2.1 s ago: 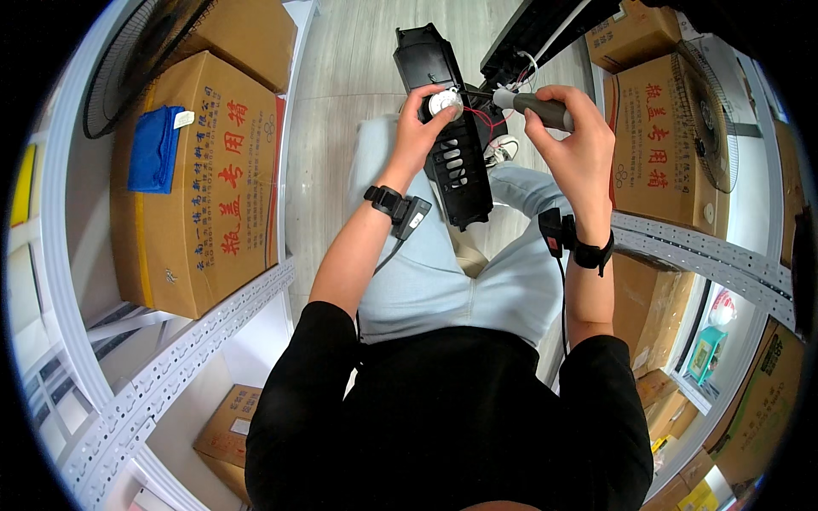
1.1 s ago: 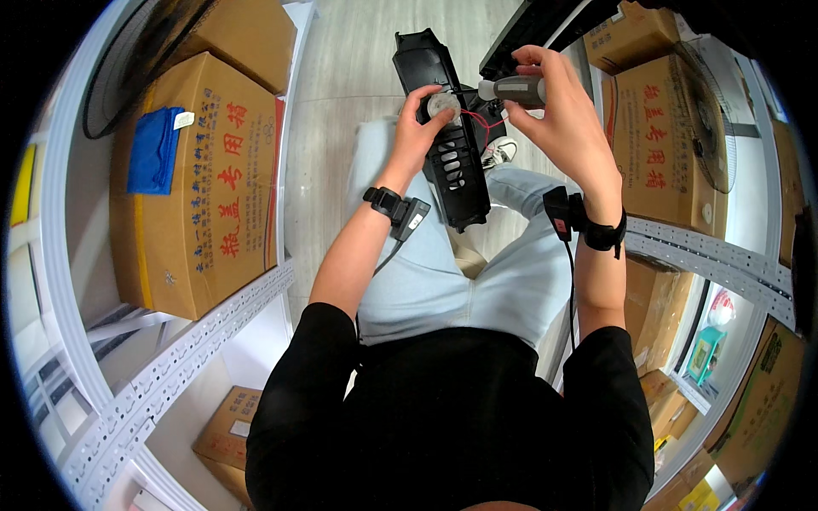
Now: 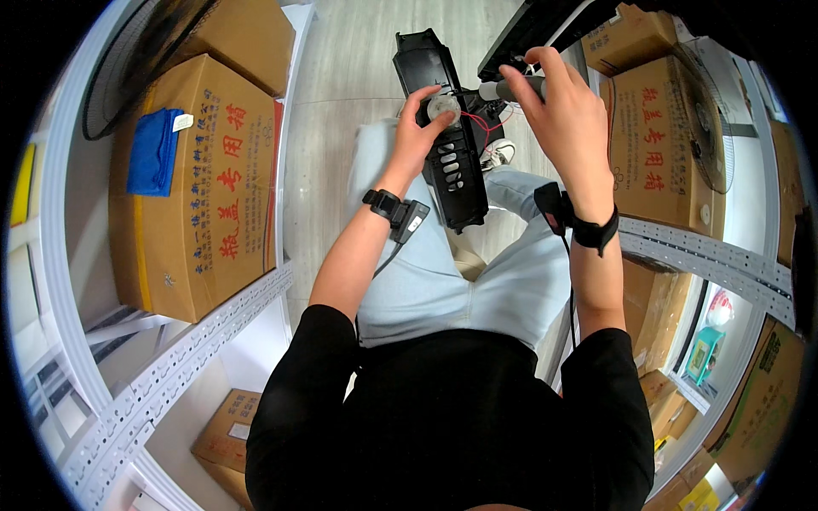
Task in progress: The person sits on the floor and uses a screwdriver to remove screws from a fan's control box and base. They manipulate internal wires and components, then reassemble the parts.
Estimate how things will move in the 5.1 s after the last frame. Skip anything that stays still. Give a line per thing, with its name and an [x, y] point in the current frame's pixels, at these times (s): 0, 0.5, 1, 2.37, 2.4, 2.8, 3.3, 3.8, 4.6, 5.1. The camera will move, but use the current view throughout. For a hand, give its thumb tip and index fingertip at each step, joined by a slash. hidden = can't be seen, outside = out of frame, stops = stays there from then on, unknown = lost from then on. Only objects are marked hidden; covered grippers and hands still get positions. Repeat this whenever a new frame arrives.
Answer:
gray-handled screwdriver: [505, 89] [509, 91] [507, 89] [509, 83] [512, 82] [513, 75] [503, 85] [507, 87] [473, 80] [486, 83]
left hand: [452, 115]/[439, 90] [455, 115]/[441, 90] [456, 115]/[440, 88] [449, 110]/[433, 85] [448, 109]/[432, 85] [440, 105]/[426, 89] [445, 106]/[424, 88] [438, 103]/[416, 87] stops
right hand: [519, 89]/[531, 58] [506, 84]/[524, 58] [510, 87]/[527, 58] [510, 85]/[526, 55] [513, 83]/[531, 54] [519, 81]/[539, 62] [505, 92]/[523, 76] [509, 95]/[526, 78] [476, 86]/[490, 68] [487, 87]/[503, 71]

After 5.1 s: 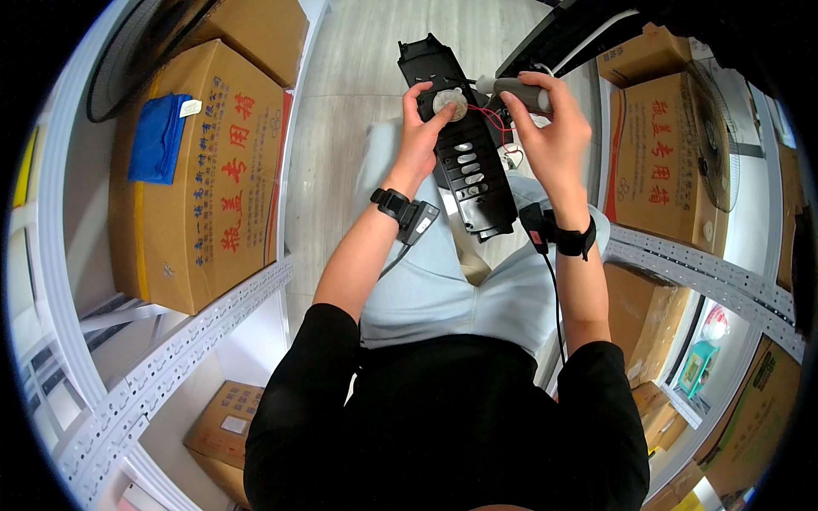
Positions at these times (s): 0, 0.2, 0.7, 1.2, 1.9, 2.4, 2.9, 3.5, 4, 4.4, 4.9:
gray-handled screwdriver: [506, 89] [527, 95] [534, 104] [536, 115] [532, 124] [553, 137] [523, 138] [503, 114] stops
left hand: [454, 107]/[431, 85] [441, 99]/[432, 85] [438, 97]/[447, 91] [434, 96]/[443, 94] [432, 96]/[443, 94] [433, 96]/[441, 83] [440, 99]/[445, 84] stops
right hand: [507, 93]/[524, 78] [535, 100]/[555, 86] [553, 105]/[567, 94] [556, 120]/[569, 108] [550, 139]/[566, 125] [568, 144]/[587, 130] [530, 144]/[548, 124] [516, 121]/[517, 85] [489, 120]/[495, 80] [502, 117]/[516, 77] [499, 120]/[518, 79]

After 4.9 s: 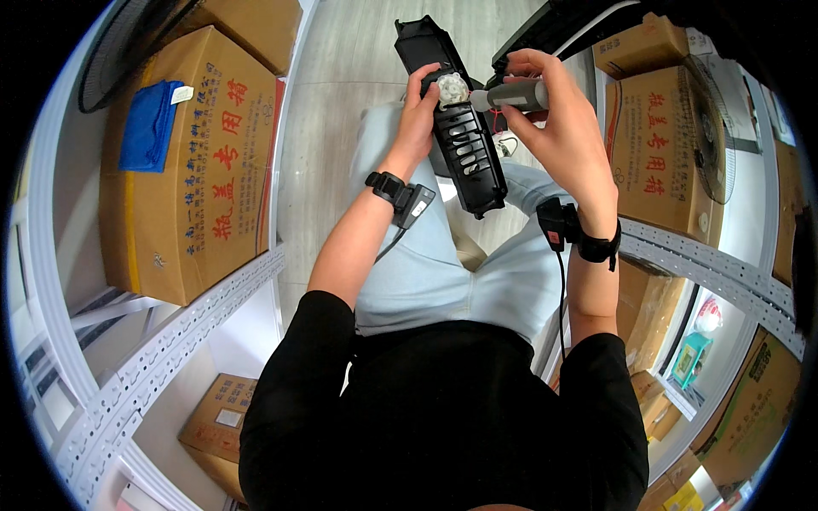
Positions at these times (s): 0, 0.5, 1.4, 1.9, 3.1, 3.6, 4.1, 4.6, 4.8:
gray-handled screwdriver: [501, 96] [503, 99] [498, 100] [500, 96] [533, 99] [525, 104] [528, 120] [488, 134] [483, 139]
black control box cover with white timer: [454, 118] [453, 119] [453, 116] [454, 118] [435, 102] stops
black wired switch block: hidden hidden hidden hidden [509, 99] [507, 105] [497, 114] [456, 118] [454, 119]
left hand: [436, 84]/[439, 67] [437, 86]/[438, 68] [437, 85]/[437, 65] [437, 84]/[436, 65] [406, 71]/[409, 63] [406, 69]/[410, 64] [397, 70]/[401, 61] [437, 96]/[422, 67] [440, 98]/[425, 69]
right hand: [499, 101]/[519, 61] [501, 95]/[520, 61] [494, 109]/[510, 66] [498, 103]/[514, 55] [520, 106]/[524, 86] [515, 113]/[517, 93] [510, 126]/[519, 122] [472, 136]/[488, 126] [473, 143]/[488, 132]

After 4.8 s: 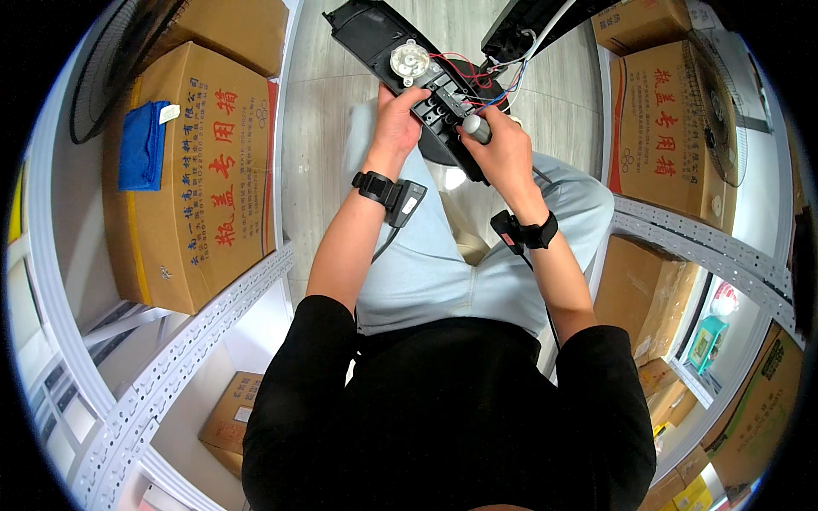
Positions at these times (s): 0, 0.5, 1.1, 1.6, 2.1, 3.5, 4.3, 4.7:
gray-handled screwdriver: [476, 128] [476, 130] [585, 140] [504, 75] [496, 76] [467, 67] [523, 102] [518, 97]
black control box cover with white timer: [419, 87] [418, 88] [427, 89] [432, 91] [433, 95] stops
black wired switch block: [444, 110] [442, 112] [450, 119] [456, 121] [453, 124] [458, 125] [445, 124] [447, 126]
left hand: [426, 88]/[409, 59] [434, 88]/[419, 60] [430, 92]/[418, 61] [435, 86]/[425, 64] [434, 85]/[426, 64] [439, 87]/[425, 65] [408, 68]/[375, 47] [405, 68]/[423, 60]
right hand: [465, 134]/[480, 120] [459, 137]/[475, 121] [541, 127]/[568, 118] [495, 80]/[516, 65] [472, 78]/[493, 59] [453, 72]/[474, 57] [547, 104]/[543, 92] [547, 98]/[540, 86]

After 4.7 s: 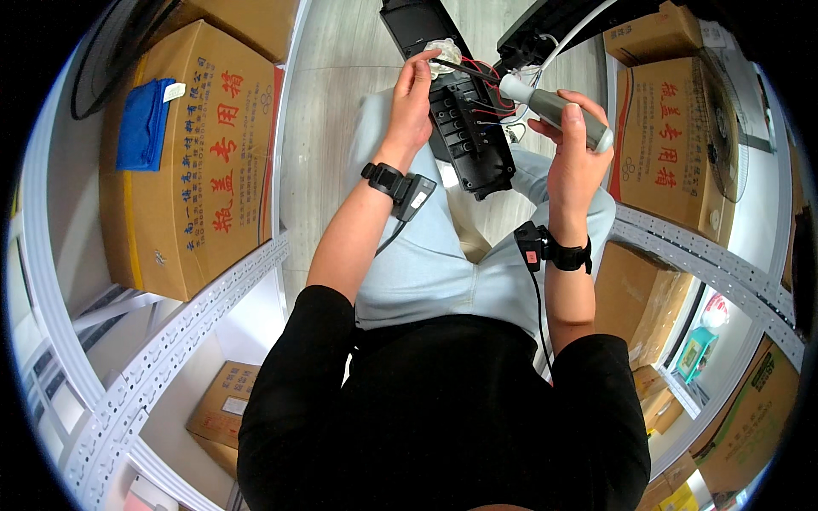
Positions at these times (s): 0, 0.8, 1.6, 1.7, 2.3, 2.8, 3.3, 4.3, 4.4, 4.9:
gray-handled screwdriver: [537, 100] [532, 103] [525, 100] [541, 108] [522, 108] [510, 90] stops
left hand: [421, 62]/[440, 56] [430, 66]/[438, 62] [434, 67]/[438, 56] [442, 75]/[437, 51] [451, 93]/[440, 49] [450, 95]/[441, 50] [451, 95]/[440, 48] [448, 94]/[438, 49] [448, 94]/[437, 49] [448, 93]/[418, 35]
right hand: [566, 103]/[558, 91] [547, 106]/[549, 96] [531, 121]/[557, 97] [546, 121]/[577, 102] [523, 115]/[548, 93] [509, 87]/[529, 50] [517, 86]/[535, 47] [524, 84]/[550, 52] stops

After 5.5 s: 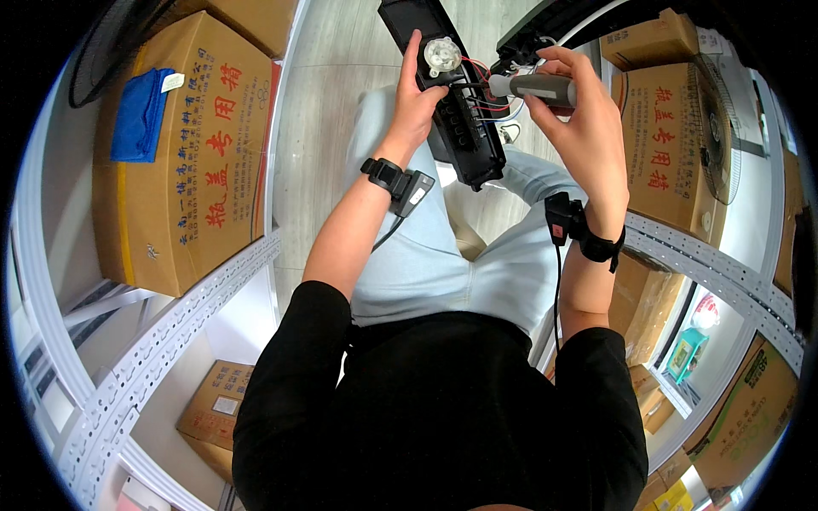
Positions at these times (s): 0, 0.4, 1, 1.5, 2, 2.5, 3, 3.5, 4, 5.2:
gray-handled screwdriver: [520, 87] [517, 86] [519, 85] [521, 88] [518, 90] [514, 83] [514, 82] [516, 81] [522, 47] [530, 83]
left hand: [449, 90]/[418, 32] [448, 93]/[424, 33] [447, 96]/[423, 34] [446, 95]/[422, 34] [445, 94]/[408, 32] [444, 89]/[422, 46] [443, 90]/[420, 44] [444, 90]/[419, 42] [449, 90]/[425, 44] [426, 61]/[436, 58]
right hand: [521, 87]/[546, 57] [518, 87]/[543, 54] [529, 78]/[556, 57] [525, 85]/[548, 52] [524, 93]/[537, 55] [516, 81]/[544, 60] [516, 84]/[548, 66] [518, 78]/[553, 63] [525, 56]/[563, 42] [542, 92]/[569, 81]

